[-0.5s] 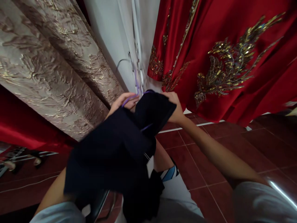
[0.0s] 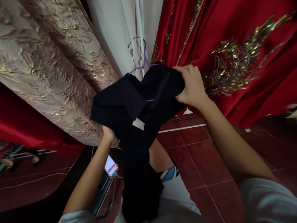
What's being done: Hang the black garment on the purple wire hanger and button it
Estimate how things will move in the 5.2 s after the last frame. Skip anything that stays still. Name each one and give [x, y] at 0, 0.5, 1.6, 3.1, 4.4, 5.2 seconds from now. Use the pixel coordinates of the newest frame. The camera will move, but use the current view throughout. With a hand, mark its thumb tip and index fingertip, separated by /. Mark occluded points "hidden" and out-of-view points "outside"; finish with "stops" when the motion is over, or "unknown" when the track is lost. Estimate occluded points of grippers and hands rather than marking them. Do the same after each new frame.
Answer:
black collared garment: [137, 121] [140, 121] [141, 119] [143, 126] [142, 156] [140, 139]
purple wire hanger: [145, 64] [146, 71] stops
left hand: [101, 113]/[110, 109] [125, 123]/[121, 120] [150, 141]/[149, 138] [113, 98]/[121, 100] [146, 134]/[142, 138] [115, 112]/[112, 118]
right hand: [172, 91]/[172, 69] [150, 124]/[153, 121] [150, 141]/[152, 146] [141, 113]/[146, 117] [149, 125]/[151, 125] [152, 88]/[152, 92]

